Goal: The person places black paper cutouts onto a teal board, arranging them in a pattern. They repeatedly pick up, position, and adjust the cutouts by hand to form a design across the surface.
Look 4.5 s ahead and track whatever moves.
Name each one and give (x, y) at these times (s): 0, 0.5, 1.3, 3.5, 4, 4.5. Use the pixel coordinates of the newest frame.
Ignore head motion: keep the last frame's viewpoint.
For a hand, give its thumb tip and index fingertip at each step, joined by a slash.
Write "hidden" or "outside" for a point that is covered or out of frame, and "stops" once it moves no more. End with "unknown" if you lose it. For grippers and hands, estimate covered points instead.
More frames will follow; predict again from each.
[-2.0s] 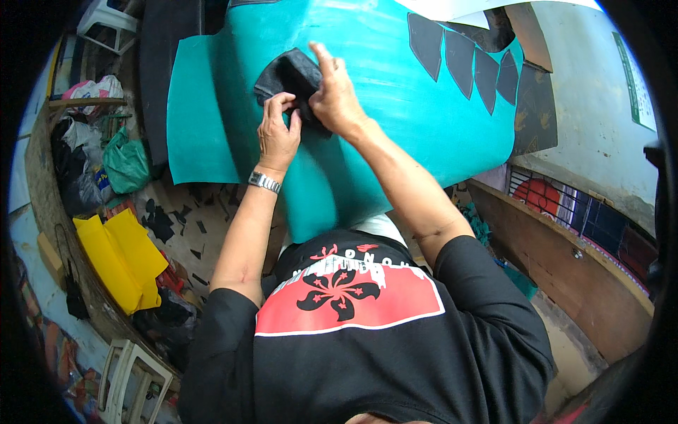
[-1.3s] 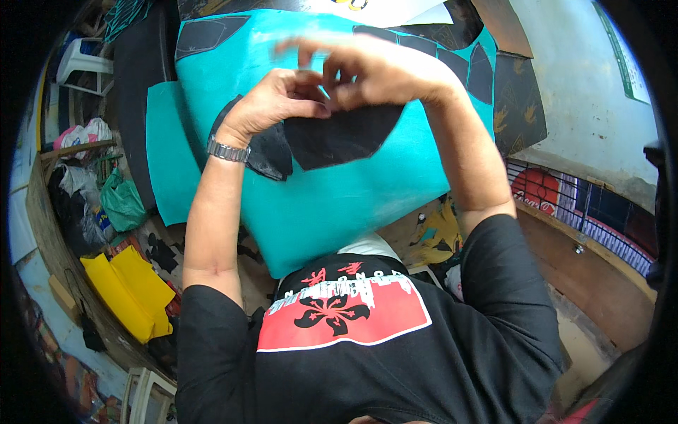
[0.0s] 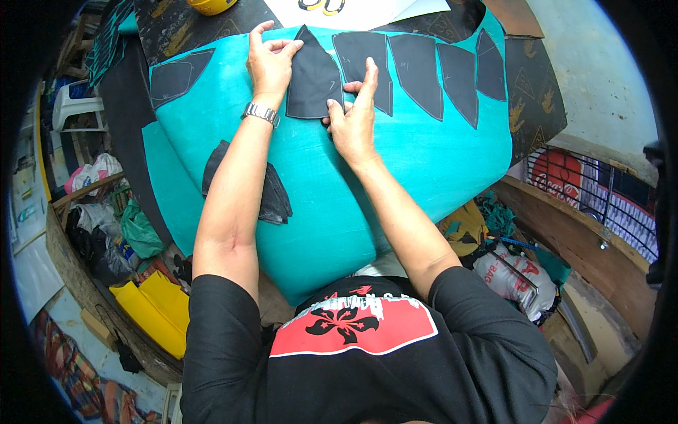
left hand: (301, 45)/(273, 26) (297, 41)/(271, 30) (299, 41)/(273, 33) (331, 72)/(297, 22) (326, 107)/(280, 56) (309, 109)/(291, 82)
right hand: (329, 107)/(370, 63) (334, 112)/(377, 61) (336, 99)/(368, 54) (341, 110)/(384, 63) (307, 50)/(319, 2) (360, 112)/(361, 63)

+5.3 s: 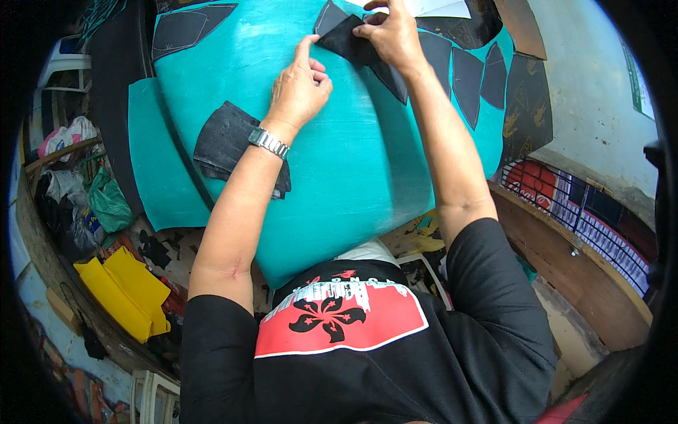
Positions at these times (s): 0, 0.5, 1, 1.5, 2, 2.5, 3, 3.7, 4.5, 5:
black pointed cutout with flat base: (344, 37) (340, 62) stops
left hand: (328, 75)/(311, 38) (329, 58)/(303, 42) (304, 95)/(272, 56) (285, 81)/(259, 58) (346, 129)/(333, 98) (342, 123)/(328, 94) (344, 126)/(332, 98) (352, 130)/(346, 98) (305, 110)/(293, 87) (238, 185)/(231, 178)
right hand: (354, 33)/outside (338, 35)/outside (295, 43)/(291, 6) (275, 67)/(286, 23) (288, 13)/outside (291, 28)/outside (304, 19)/outside (376, 49)/(395, 22) (348, 61)/(378, 29) (253, 176)/(220, 141)

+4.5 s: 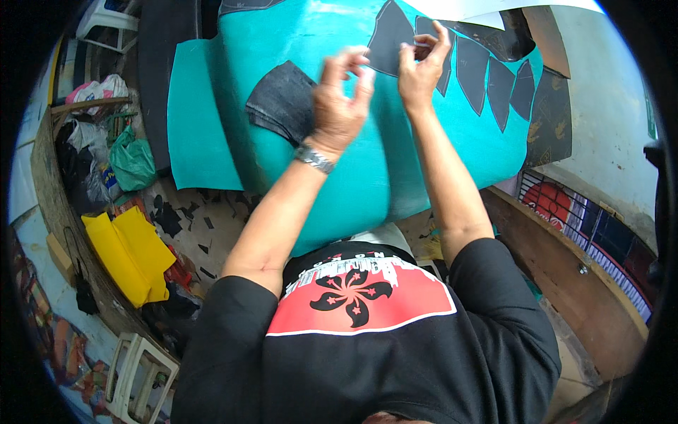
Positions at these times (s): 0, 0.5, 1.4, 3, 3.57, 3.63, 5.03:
black shield-shaped cutout: (284, 101) (284, 101) (293, 92) (345, 27) (351, 23) (350, 23) (355, 18)
left hand: (361, 75)/(355, 53) (279, 141)/(275, 132) (278, 126)/(266, 109) (337, 13)/(337, 7) (335, 9)/(327, 6) (335, 10)/(324, 5) outside
right hand: (399, 46)/(428, 23) (296, 134)/(275, 91) (284, 126)/(261, 92) (362, 55)/(400, 28) (358, 51)/(401, 21) (358, 53)/(399, 22) (358, 50)/(390, 15)

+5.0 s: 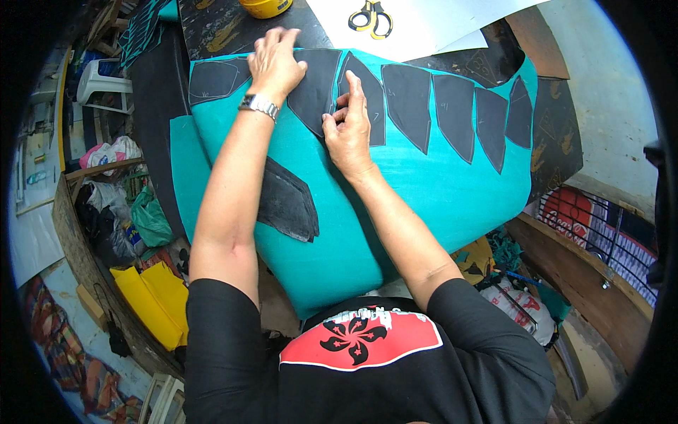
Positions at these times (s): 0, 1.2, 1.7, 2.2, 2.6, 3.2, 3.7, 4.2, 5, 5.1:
black tapered cutout: (286, 201) (286, 201) (286, 201) (286, 201) (286, 201) (256, 194) (255, 205) (253, 197) (345, 221) (330, 291)
left hand: (302, 59)/(295, 35) (331, 113)/(314, 54) (331, 169)/(327, 126) (343, 183)/(333, 143) (345, 172)/(333, 137) (250, 200)/(242, 183) (247, 196)/(244, 181) (265, 204)/(255, 189) (249, 201)/(245, 192) (263, 213)/(237, 191)
right hand: (329, 118)/(352, 72) (338, 124)/(373, 78) (333, 57)/(351, 18) (269, 44)/(251, 19) (256, 78)/(255, 41) (272, 213)/(249, 179) (255, 205)/(258, 159) (273, 185)/(276, 145) (384, 179)/(482, 113) (347, 219)/(382, 127)

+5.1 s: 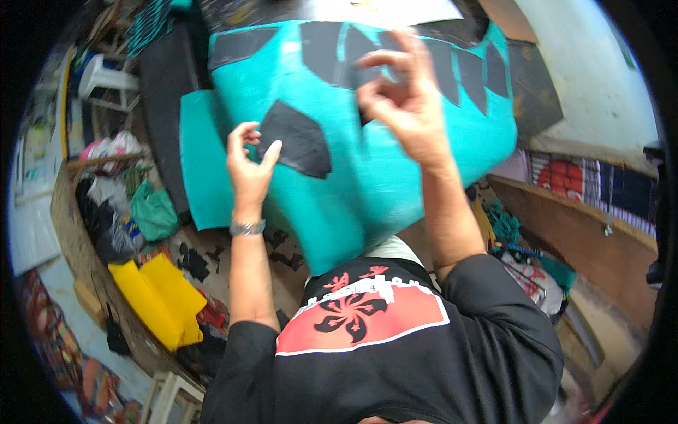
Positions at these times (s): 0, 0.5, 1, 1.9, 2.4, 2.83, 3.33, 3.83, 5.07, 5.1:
black tapered cutout: (368, 93) (377, 149) (486, 141) (498, 121) (499, 121) (498, 113) stops
left hand: (279, 145)/(256, 124) (349, 136)/(350, 118) (478, 114)/(472, 107) (478, 91)/(477, 79) (481, 93)/(485, 80) (491, 140)/(497, 119) (486, 179)/(502, 149) (474, 131)/(482, 104) (468, 91)/(468, 67) (469, 88)/(466, 64)
right hand: (365, 98)/(386, 27) (389, 136)/(409, 72) (479, 164)/(503, 136) (495, 134)/(516, 120) (492, 133)/(513, 118) (501, 141)/(518, 122) (525, 176)/(541, 157) (507, 149)/(524, 144) (462, 79)/(477, 60) (459, 71)/(475, 53)

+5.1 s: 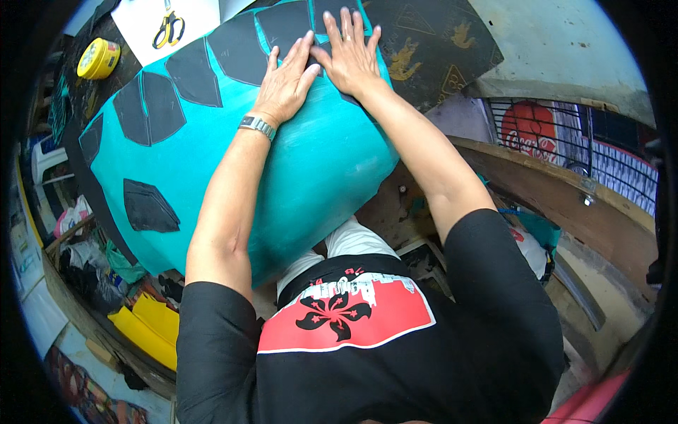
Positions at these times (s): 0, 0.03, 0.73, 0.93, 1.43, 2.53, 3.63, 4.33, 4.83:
black curved pointed cutout: (148, 207) (148, 207) (148, 207) (148, 207) (140, 192) (299, 128) (314, 104) (311, 106) (306, 103)
left hand: (316, 67)/(310, 35) (313, 64)/(305, 32) (142, 232)/(133, 224) (136, 234)/(126, 224) (170, 222)/(162, 215) (291, 144)/(298, 121) (288, 74)/(262, 51) (288, 76)/(263, 54) (285, 71)/(260, 56)
right hand: (313, 52)/(330, 17) (308, 43)/(326, 9) (176, 212)/(143, 197) (166, 218)/(131, 204) (158, 195)/(144, 163) (350, 104)/(422, 56) (330, 107)/(371, 69) (328, 110)/(365, 72) (323, 109)/(359, 66)

